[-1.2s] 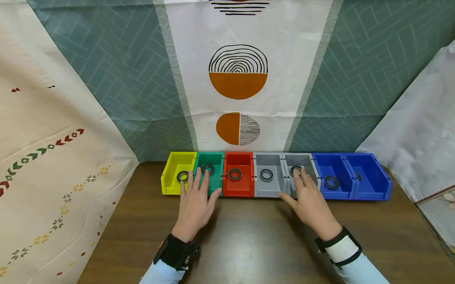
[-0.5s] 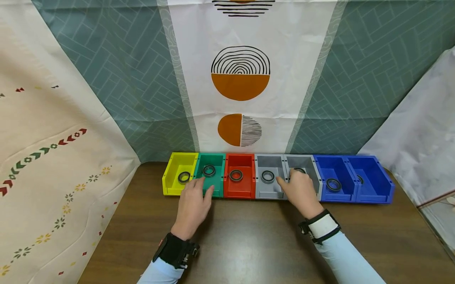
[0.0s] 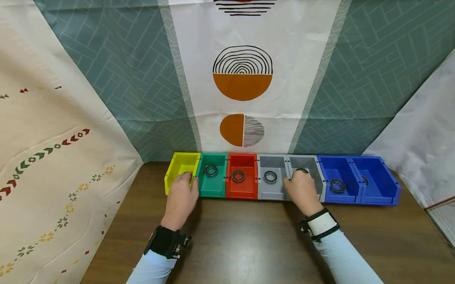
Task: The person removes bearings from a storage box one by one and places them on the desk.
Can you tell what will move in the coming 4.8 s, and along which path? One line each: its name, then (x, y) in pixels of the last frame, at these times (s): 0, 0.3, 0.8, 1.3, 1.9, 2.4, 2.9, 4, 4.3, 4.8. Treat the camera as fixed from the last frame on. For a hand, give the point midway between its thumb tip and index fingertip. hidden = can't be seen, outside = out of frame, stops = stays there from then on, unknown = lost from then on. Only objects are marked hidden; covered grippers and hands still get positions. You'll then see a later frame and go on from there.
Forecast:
black and silver ring bearing: (186, 177) (186, 177) (186, 177) (186, 176) (187, 175) (187, 176) (183, 164) (208, 198) (211, 205) (212, 211)
left hand: (192, 176) (184, 166) (186, 173) (188, 177) (188, 177) (188, 178) (185, 165) (211, 198) (215, 207) (215, 214)

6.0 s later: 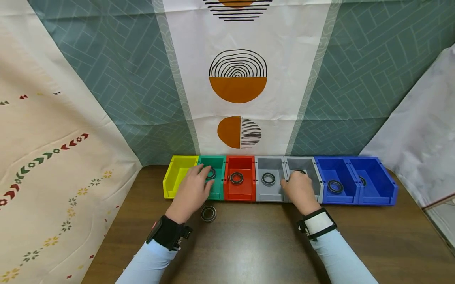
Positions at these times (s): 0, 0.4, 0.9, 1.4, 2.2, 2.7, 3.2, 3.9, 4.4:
left hand: (210, 175) (212, 167) (215, 172) (216, 172) (217, 177) (217, 181) (216, 182) (216, 170) (214, 164)

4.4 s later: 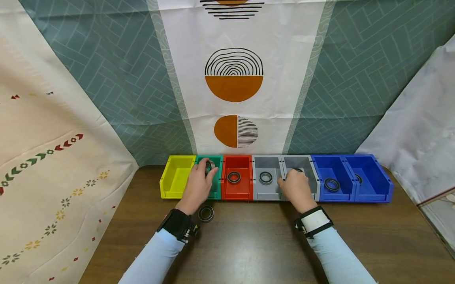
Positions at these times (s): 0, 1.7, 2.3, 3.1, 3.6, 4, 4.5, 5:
black and silver ring bearing: (208, 166) (226, 199) (226, 207) (226, 212) stops
left hand: (211, 164) (229, 200) (229, 208) (228, 213) (228, 214) (230, 209) (234, 178) (243, 170)

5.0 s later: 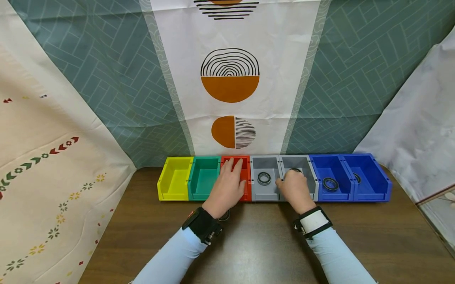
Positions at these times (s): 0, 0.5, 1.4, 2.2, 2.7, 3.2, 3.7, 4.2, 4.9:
black and silver ring bearing: hidden hidden (236, 176) hidden hidden (239, 181) (236, 175) (237, 176) (246, 193)
left hand: (241, 171) (244, 176) (241, 181) (242, 186) (242, 187) (241, 182) (238, 176) (241, 176) (250, 193)

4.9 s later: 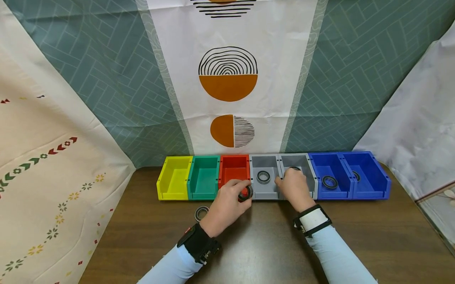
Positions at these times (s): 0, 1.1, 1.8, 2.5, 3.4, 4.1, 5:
black and silver ring bearing: (245, 192) (246, 211) stops
left hand: (249, 192) (250, 214) (249, 215) (249, 215) (224, 169) (222, 179) (220, 178)

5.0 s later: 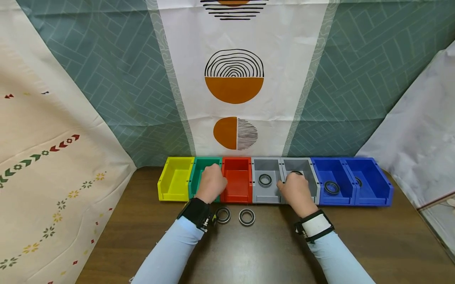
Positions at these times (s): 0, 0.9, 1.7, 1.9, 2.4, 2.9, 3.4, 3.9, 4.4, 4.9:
black and silver ring bearing: (264, 180) (264, 180) (263, 181) (263, 181) (262, 181) (262, 182) (263, 180) (261, 183) (263, 195) (265, 210)
right hand: (281, 186) (258, 171) (255, 181) (255, 181) (256, 183) (258, 185) (259, 181) (256, 182) (257, 194) (259, 212)

